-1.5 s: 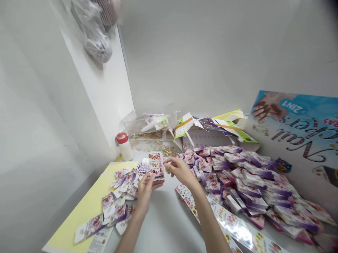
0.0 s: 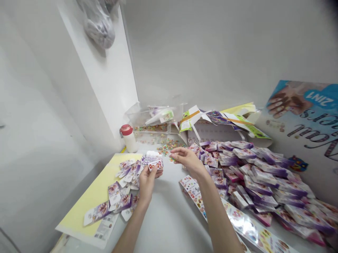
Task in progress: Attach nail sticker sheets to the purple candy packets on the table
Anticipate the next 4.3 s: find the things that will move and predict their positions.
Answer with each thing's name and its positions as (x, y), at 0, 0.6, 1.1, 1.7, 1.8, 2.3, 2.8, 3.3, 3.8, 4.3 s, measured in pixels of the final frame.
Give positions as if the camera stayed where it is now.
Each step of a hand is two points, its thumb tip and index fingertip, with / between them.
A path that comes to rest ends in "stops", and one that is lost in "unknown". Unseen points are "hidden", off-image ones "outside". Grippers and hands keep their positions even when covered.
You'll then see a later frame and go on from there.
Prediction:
nail sticker strip with red designs: (155, 166) (161, 163) (168, 157) (164, 155) (163, 158) (164, 164) hidden hidden hidden hidden
purple candy packet: hidden (153, 170) (156, 168) (156, 172) (157, 169) (159, 170) (162, 173) (160, 173) (160, 172) (166, 175)
left hand: (158, 166)/(156, 164) (157, 168)/(155, 161) (158, 173)/(156, 163) (158, 166)/(153, 165) (163, 169)/(157, 166) (163, 170)/(160, 165) (164, 170)/(160, 166) (161, 169)/(157, 163) (162, 169)/(158, 163) unknown
right hand: (170, 156)/(170, 154) (164, 162)/(165, 162) (169, 156)/(170, 157) (166, 153)/(166, 155) (166, 155)/(166, 156) (170, 162)/(166, 160) (164, 165)/(163, 168) (164, 169)/(160, 168) (163, 165)/(160, 167) (173, 171)/(169, 173)

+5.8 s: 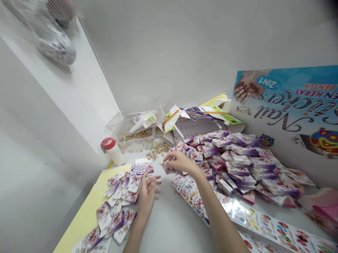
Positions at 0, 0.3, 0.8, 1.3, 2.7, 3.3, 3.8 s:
purple candy packet: (169, 166) (182, 151) (180, 152) hidden hidden hidden hidden
colorful nail sticker strip: (200, 207) (200, 207) (203, 212) (196, 207) (161, 193) (145, 161) (142, 192)
left hand: (154, 177)/(152, 171) (162, 180)/(160, 174) (163, 182)/(162, 178) (174, 188)/(169, 179) (145, 177)/(145, 170) (147, 176)/(147, 171) (146, 177)/(142, 174)
right hand: (169, 164)/(164, 163) (186, 158)/(185, 154) (182, 189)/(176, 181) (177, 167)/(169, 168) (150, 167)/(150, 169) (150, 167)/(152, 172) (152, 171)/(146, 175)

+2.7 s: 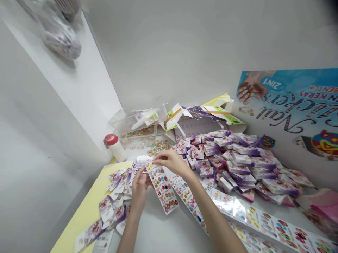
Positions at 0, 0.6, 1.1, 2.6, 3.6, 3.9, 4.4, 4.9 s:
colorful nail sticker strip: (163, 188) (147, 157) (144, 187) (145, 169) (156, 161) (152, 164) (158, 157) (161, 156)
purple candy packet: hidden hidden hidden hidden (122, 180) (124, 169) (177, 182) (176, 185)
left hand: (147, 173)/(147, 166) (149, 172)/(149, 168) (148, 173)/(145, 170) (147, 170)/(143, 165) (129, 175)/(120, 170) (126, 168)/(120, 162) (158, 176)/(155, 167) (179, 195)/(176, 179)
right hand: (152, 163)/(152, 165) (152, 163)/(154, 168) (154, 167)/(148, 171) (160, 177)/(159, 175) (155, 160)/(157, 158) (152, 161)/(153, 160) (160, 156)/(161, 156) (164, 153)/(165, 153)

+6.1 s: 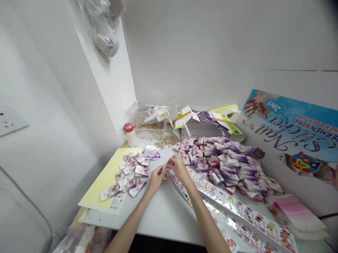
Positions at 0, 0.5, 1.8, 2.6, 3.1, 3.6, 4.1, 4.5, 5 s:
purple candy packet: (165, 172) (172, 230) (170, 229) (178, 220) (172, 222) (168, 221) (169, 222) (193, 159) hidden
long nail sticker strip: (193, 202) (193, 202) (193, 202) (193, 202) (193, 202) (193, 202) (193, 202) (193, 202) (192, 196)
left hand: (168, 170)/(168, 171) (178, 230)/(174, 213) (177, 245)/(171, 218) (184, 241)/(179, 206) (176, 232)/(174, 220) (171, 222)/(167, 207) (172, 215)/(171, 210) (170, 206)/(162, 186) (160, 209)/(156, 198)
right hand: (168, 165)/(167, 166) (180, 221)/(179, 224) (177, 217)/(173, 216) (184, 211)/(180, 208) (177, 214)/(175, 203) (172, 210)/(178, 212) (175, 213)/(171, 210) (193, 164)/(192, 163) (188, 190)/(179, 179)

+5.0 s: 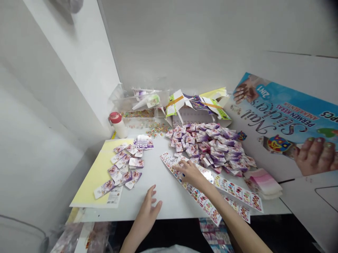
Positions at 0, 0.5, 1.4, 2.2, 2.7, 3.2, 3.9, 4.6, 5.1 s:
long nail sticker strip: (189, 183) (169, 194) (163, 217) (144, 201) (145, 198) (145, 196) (148, 189) (166, 183) (167, 179)
purple candy packet: (133, 179) (133, 179) (133, 179) (133, 179) (133, 179) (133, 179) (133, 179) (135, 178) (149, 180)
small clear bag of colorful candy: hidden hidden hidden hidden (156, 135) (161, 137) (170, 166) stops
left hand: (160, 199)/(154, 187) (171, 196)/(170, 187) (152, 187)/(154, 185) (140, 191)/(140, 194) unknown
right hand: (183, 175)/(175, 167) (176, 173)/(171, 169) (169, 187)/(156, 190) (161, 132)/(163, 130) (156, 133)/(158, 132) (163, 139)/(162, 134) (167, 156)/(169, 157) (168, 182)/(167, 178) (171, 178)/(170, 177)

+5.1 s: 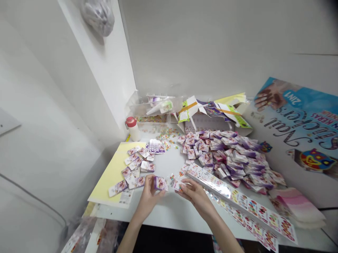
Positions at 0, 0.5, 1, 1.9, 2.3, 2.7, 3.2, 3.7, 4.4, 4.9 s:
long nail sticker strip: (178, 186) (176, 187) (172, 189) hidden hidden hidden hidden hidden hidden hidden
purple candy packet: (160, 184) (167, 193) (170, 196) (173, 203) (174, 206) (180, 198) (202, 158) hidden hidden hidden
glossy nail sticker strip: (232, 195) (232, 195) (232, 195) (232, 195) (232, 195) (232, 195) (232, 195) (233, 196) (180, 221) (193, 213)
left hand: (164, 189)/(156, 178) (172, 198)/(170, 185) (175, 197)/(169, 192) (178, 203)/(176, 196) (178, 202)/(172, 189) (176, 199)/(171, 185) (166, 195)/(163, 183) (171, 196)/(171, 187) (168, 180)/(174, 175) (171, 194)/(181, 192)
right hand: (182, 185)/(181, 184) (179, 185)/(177, 183) (177, 188)/(174, 199) (178, 194)/(175, 191) (177, 196)/(180, 196) (184, 190)/(180, 186) (205, 162)/(200, 158) (217, 183)/(211, 184) (193, 196)/(179, 201) (179, 187)/(182, 191)

